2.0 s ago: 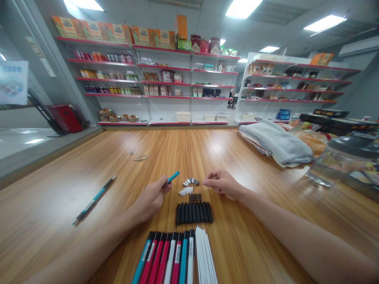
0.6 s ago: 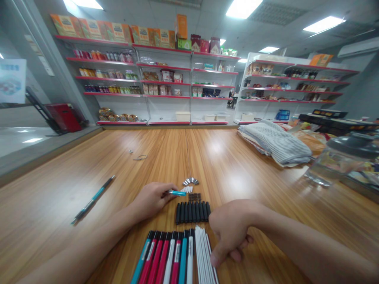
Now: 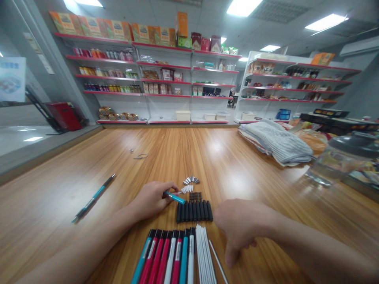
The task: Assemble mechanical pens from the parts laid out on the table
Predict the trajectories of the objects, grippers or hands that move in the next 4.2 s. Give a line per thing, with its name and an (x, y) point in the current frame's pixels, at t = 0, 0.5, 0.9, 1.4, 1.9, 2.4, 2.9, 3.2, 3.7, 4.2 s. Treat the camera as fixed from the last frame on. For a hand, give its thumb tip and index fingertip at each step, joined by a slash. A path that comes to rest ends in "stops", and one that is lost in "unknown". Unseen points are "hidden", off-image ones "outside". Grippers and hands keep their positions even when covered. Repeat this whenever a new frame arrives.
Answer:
teal pen barrel: (175, 198) (173, 200) (161, 180) (159, 180) (165, 187) (161, 186) (159, 185) (158, 184) (157, 183) (162, 185)
thin white pen refill: (218, 261) (236, 262) (216, 232) (197, 209) (182, 191) (182, 191) (182, 190) (183, 188) stops
left hand: (177, 196)/(177, 193) (177, 193)/(177, 194) (173, 182)/(170, 189) (176, 181)/(171, 194) (180, 188)/(176, 199) (179, 184)/(178, 196) (180, 183)/(181, 195) (178, 184)/(181, 193) (177, 183)/(181, 190) (180, 187)/(179, 199)
right hand: (235, 272)/(244, 249) (235, 273)/(241, 255) (228, 239)/(228, 232) (198, 184)/(198, 188) (188, 191)/(192, 193) (189, 192)/(193, 196) (188, 191)/(192, 196) (191, 188)/(194, 193) (191, 189)/(193, 193) (192, 188)/(187, 187)

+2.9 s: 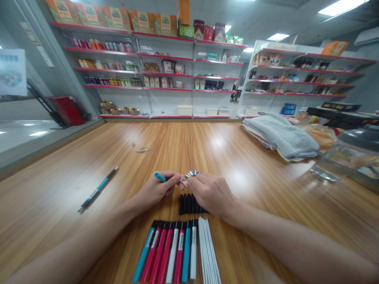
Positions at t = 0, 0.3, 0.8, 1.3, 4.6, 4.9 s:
thin white pen refill: (184, 183) (186, 181) (185, 179) (186, 179) (194, 172) (193, 173)
left hand: (182, 176)/(183, 188) (181, 177)/(183, 185) (179, 175)/(184, 183) (182, 180)/(181, 191) (178, 182)/(177, 183) (177, 182)/(176, 181)
right hand: (191, 184)/(194, 188) (194, 181)/(196, 185) (194, 182)/(196, 186) (195, 181)/(190, 180) unknown

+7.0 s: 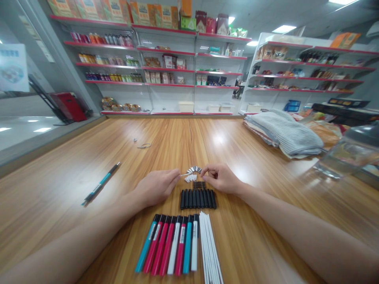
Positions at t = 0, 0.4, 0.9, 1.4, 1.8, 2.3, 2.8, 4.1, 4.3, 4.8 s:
black pen grip section: (214, 199) (214, 199) (214, 199) (220, 198) (229, 197) (218, 196) stops
small metal spring: hidden hidden hidden hidden hidden (204, 184) (205, 184) (199, 175) (199, 175) (193, 178)
left hand: (179, 178)/(175, 182) (179, 178)/(174, 182) (179, 178)/(175, 182) (179, 178)/(174, 182) (179, 178)/(175, 182) (179, 178)/(175, 182) (179, 178)/(175, 182) (183, 183)/(180, 184) stops
right hand: (204, 178)/(202, 178) (205, 177)/(201, 177) (205, 186)/(206, 182) (218, 194)/(223, 184) (219, 196)/(224, 189) (206, 185)/(203, 181) (208, 187)/(205, 184) (204, 176)/(203, 177) (204, 176)/(203, 177) (198, 180)/(197, 180)

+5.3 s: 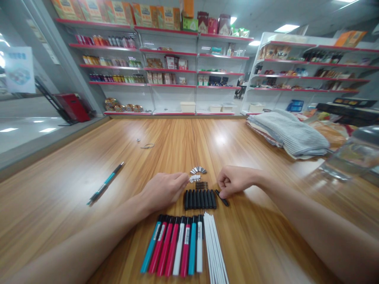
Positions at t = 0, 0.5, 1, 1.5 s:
black pen grip section: (223, 198) (224, 180) (214, 179) (205, 183)
left hand: (187, 184)/(184, 185) (188, 184)/(184, 186) (188, 185)/(185, 186) (192, 188)/(194, 181)
right hand: (223, 199)/(229, 194) (221, 183)/(225, 183) (209, 186)/(211, 179) (202, 188)/(201, 186)

